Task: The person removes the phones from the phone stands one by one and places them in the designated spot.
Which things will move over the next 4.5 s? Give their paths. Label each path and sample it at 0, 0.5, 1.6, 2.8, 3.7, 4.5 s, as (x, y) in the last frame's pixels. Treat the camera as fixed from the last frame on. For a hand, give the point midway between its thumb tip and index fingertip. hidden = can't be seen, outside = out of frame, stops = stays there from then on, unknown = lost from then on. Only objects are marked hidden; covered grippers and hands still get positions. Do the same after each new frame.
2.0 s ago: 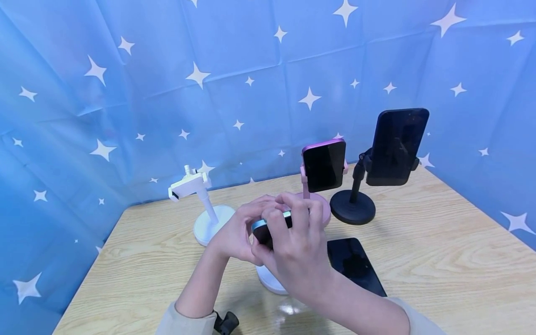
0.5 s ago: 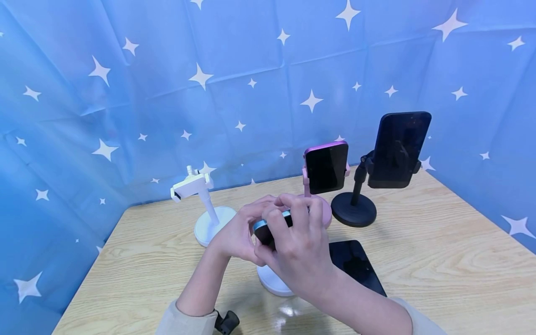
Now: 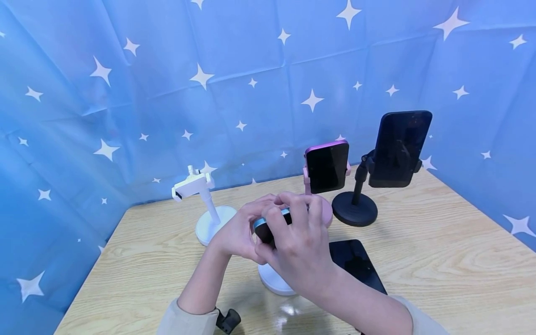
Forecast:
phone with light blue edges: (269, 232) (269, 230) (289, 244) (394, 265) (401, 272) (405, 275)
white phone stand: (270, 269) (269, 269) (273, 271) (281, 248) (268, 217) (263, 210)
left hand: (288, 239) (289, 239) (290, 234) (285, 217) (274, 184) (269, 181)
right hand: (273, 223) (273, 223) (281, 237) (373, 227) (379, 242) (379, 245)

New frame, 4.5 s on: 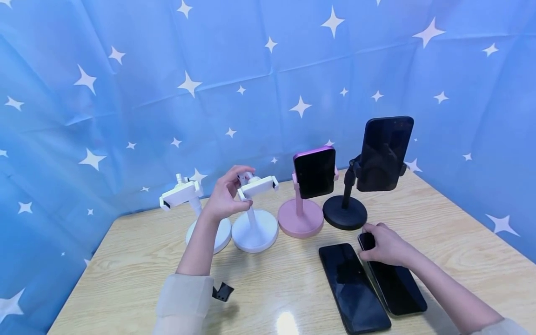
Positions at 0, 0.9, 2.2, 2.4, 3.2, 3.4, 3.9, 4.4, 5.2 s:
pink phone stand: (299, 205) (299, 205) (299, 205) (299, 205) (299, 205) (299, 205) (299, 205) (299, 205) (309, 211)
left hand: (259, 187) (256, 185) (255, 184) (254, 182) (254, 180) (252, 179) (244, 195) (278, 213) (305, 178)
right hand: (369, 247) (365, 251) (365, 249) (365, 250) (367, 250) (367, 250) (361, 248) (343, 206) (339, 180)

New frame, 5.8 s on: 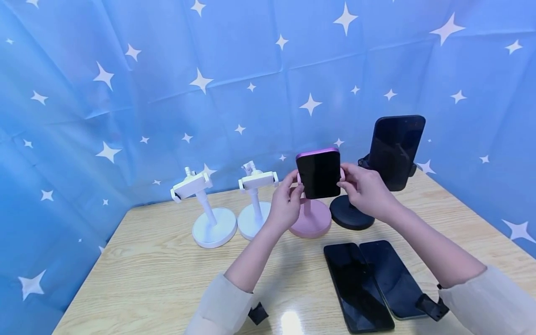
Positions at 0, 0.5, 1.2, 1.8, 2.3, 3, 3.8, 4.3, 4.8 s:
phone with purple edges: (319, 174) (316, 180) (304, 209) (300, 221) (301, 227) (302, 237) (301, 239) (289, 237) (287, 234)
pink phone stand: (308, 207) (310, 215) (291, 248) (287, 258) (286, 264) (286, 268) (285, 268) (278, 273) (277, 271)
left hand: (310, 178) (307, 184) (293, 218) (289, 231) (290, 236) (289, 247) (291, 230) (300, 232) (299, 241)
right hand: (345, 181) (345, 185) (331, 211) (327, 223) (327, 228) (328, 237) (322, 229) (272, 225) (279, 219)

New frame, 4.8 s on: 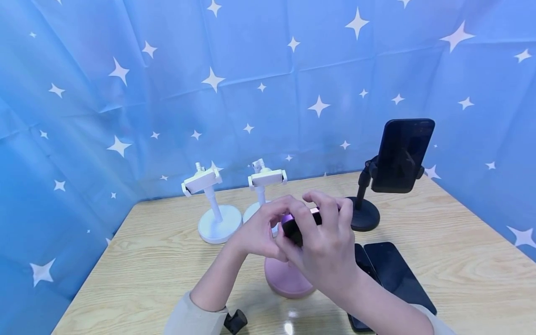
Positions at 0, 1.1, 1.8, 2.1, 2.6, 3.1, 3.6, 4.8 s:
phone with purple edges: (299, 228) (305, 231) (308, 234) (311, 237) (320, 240) (350, 248) (383, 244) (445, 289)
pink phone stand: (286, 266) (288, 265) (287, 265) (287, 265) (289, 263) (294, 259) (294, 256) (310, 220)
left hand: (308, 237) (308, 239) (310, 232) (309, 231) (311, 232) (312, 228) (310, 225) (331, 180)
right hand: (292, 214) (295, 218) (297, 224) (300, 228) (305, 233) (346, 230) (371, 223) (409, 256)

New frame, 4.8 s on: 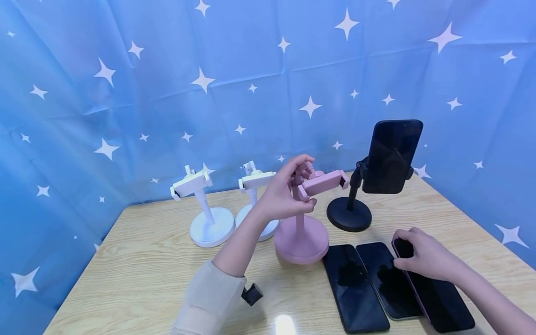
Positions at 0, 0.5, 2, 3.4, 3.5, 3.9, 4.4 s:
phone with purple edges: (435, 288) (439, 287) (434, 280) stops
pink phone stand: (301, 222) (302, 209) (302, 203) stops
left hand: (322, 182) (327, 170) (325, 166) (317, 163) stops
right hand: (400, 256) (407, 261) (403, 255) (393, 247) stops

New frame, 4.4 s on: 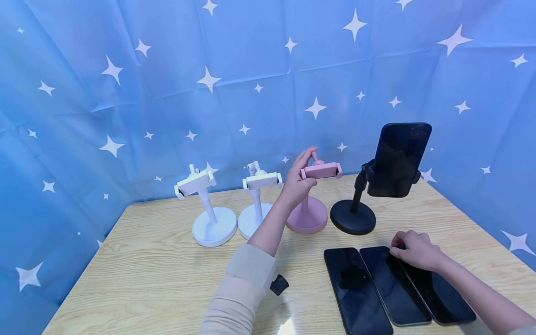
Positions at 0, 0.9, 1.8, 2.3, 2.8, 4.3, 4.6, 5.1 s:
large black phone: (399, 160) (399, 160) (399, 160) (399, 160) (399, 160) (399, 163) (393, 163) (388, 167)
black phone stand: (356, 201) (356, 201) (356, 201) (356, 201) (356, 201) (369, 214) (371, 208) (367, 214)
left hand: (323, 165) (318, 165) (345, 196) (372, 183) (374, 170) (379, 170) (375, 172) (365, 177)
right hand: (400, 250) (398, 250) (405, 223) (411, 207) (426, 175) (420, 175) (417, 177) (413, 183)

